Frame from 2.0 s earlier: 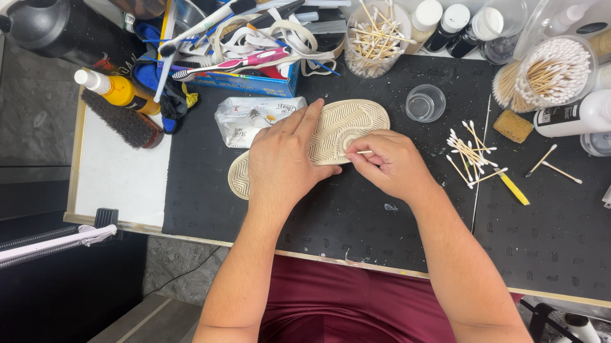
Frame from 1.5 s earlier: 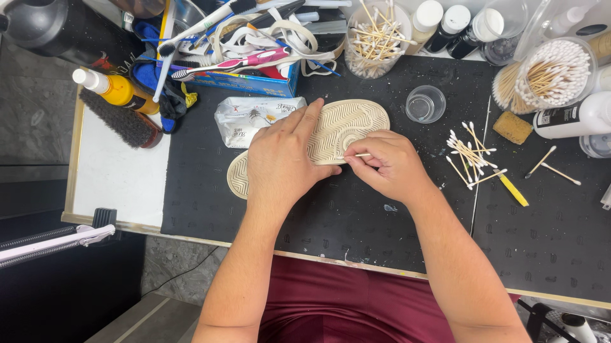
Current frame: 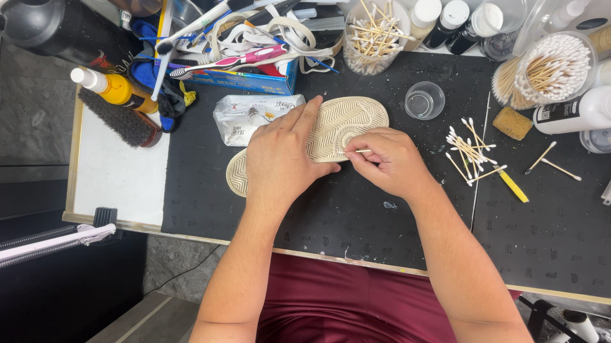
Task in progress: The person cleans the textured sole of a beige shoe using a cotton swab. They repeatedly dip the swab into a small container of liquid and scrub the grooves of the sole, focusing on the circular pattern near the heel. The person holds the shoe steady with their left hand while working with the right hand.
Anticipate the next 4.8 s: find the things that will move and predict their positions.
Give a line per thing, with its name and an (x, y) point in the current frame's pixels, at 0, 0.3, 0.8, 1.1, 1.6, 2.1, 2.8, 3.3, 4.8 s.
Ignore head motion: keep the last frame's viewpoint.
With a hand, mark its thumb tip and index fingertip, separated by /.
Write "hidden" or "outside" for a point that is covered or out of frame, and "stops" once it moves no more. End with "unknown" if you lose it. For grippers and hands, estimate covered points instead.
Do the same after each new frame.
beige shoe with textured sole: (307, 142) (308, 143) (308, 143) (309, 143) (310, 143) (310, 143) (311, 147) (317, 146) (321, 139)
wooden cotton swab: (362, 152) (360, 150) (362, 148) (363, 149) (363, 149) (362, 146) (404, 122) (450, 100) (434, 102)
left hand: (336, 174)/(317, 96) (336, 174)/(316, 97) (336, 174)/(318, 96) (337, 175)/(318, 96) (337, 175)/(318, 98) (337, 174)/(318, 96) (333, 181)/(327, 100) (335, 184)/(343, 105) (341, 179)/(347, 98)
right hand: (350, 153)/(351, 147) (348, 153)/(350, 146) (349, 152)/(351, 145) (349, 152)/(350, 145) (350, 154)/(351, 147) (350, 153)/(351, 145) (390, 124)/(391, 119) (447, 101)/(442, 89) (424, 104)/(431, 102)

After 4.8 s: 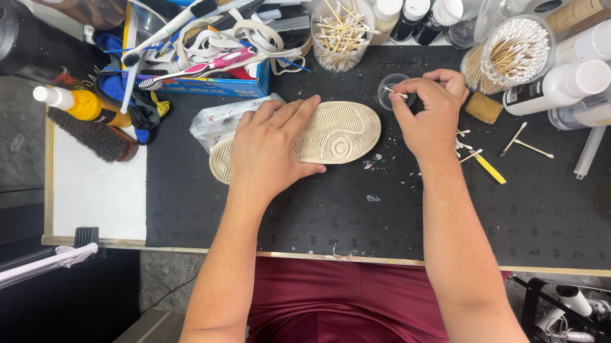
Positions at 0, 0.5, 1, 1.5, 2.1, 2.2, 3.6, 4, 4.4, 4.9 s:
wooden cotton swab: (401, 94) (349, 146) (343, 146) (345, 145) (343, 143) (346, 147) (346, 145) (342, 143) (344, 144) (346, 137)
right hand: (392, 97)/(398, 94) (350, 148)/(352, 143) (342, 153)/(337, 145) (339, 151)/(334, 143) (337, 151)/(334, 144) (339, 153)/(336, 145) (338, 152)/(335, 143) (334, 150)/(334, 142) (335, 150)/(335, 142) (341, 140)/(340, 134)

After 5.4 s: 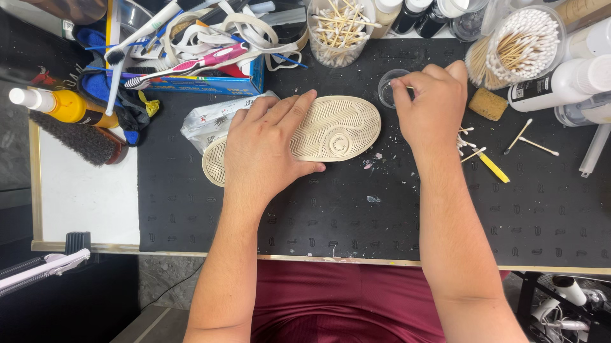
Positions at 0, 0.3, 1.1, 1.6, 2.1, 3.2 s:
wooden cotton swab: (406, 88) (389, 108) (346, 136) stops
right hand: (396, 84)/(401, 86) (371, 106)/(372, 104) (336, 140)/(338, 135) (333, 142)/(336, 139) (333, 142)/(339, 139) (335, 134)/(343, 133)

